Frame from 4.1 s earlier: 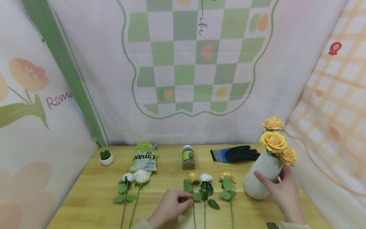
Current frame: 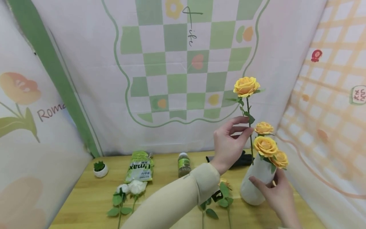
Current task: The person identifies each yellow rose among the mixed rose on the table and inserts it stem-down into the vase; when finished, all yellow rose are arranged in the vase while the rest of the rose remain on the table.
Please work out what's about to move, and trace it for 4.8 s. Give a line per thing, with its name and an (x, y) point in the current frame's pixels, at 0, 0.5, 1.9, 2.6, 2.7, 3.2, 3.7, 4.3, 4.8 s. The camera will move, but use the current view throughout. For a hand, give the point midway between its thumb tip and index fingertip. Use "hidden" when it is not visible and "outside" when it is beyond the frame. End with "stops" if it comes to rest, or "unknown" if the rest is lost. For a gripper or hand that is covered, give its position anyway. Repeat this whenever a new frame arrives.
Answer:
yellow rose: (246, 88) (251, 87) (255, 122) (256, 128) stops
left hand: (259, 124) (268, 120) (265, 151) (263, 158) (261, 158) (251, 164) (243, 178) (240, 195) (242, 206)

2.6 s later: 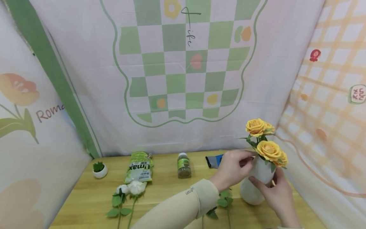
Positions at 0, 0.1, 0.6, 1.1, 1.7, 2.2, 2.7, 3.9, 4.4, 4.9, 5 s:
yellow rose: (223, 184) (223, 184) (223, 184) (223, 184) (223, 184) (223, 184) (224, 185) (221, 187) (222, 178) (223, 158) (223, 152)
left hand: (262, 157) (260, 158) (250, 164) (242, 178) (240, 195) (241, 206) (244, 212) (241, 220) (239, 209) (238, 189) (237, 184)

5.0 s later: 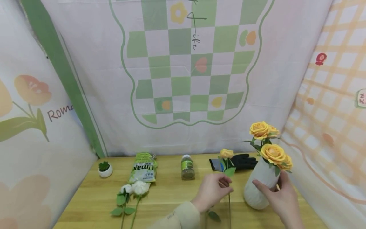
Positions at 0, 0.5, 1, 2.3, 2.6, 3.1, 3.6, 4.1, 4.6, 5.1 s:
yellow rose: (226, 155) (229, 128) (247, 108) (248, 90) (254, 104) (254, 114) (260, 127) (260, 129) (261, 132) (262, 131)
left hand: (241, 187) (243, 161) (258, 146) (268, 128) (270, 138) (269, 146) (270, 151) (271, 151) (271, 152) (260, 165)

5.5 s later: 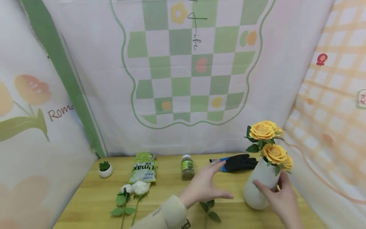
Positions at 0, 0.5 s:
left hand: (237, 176) (198, 178)

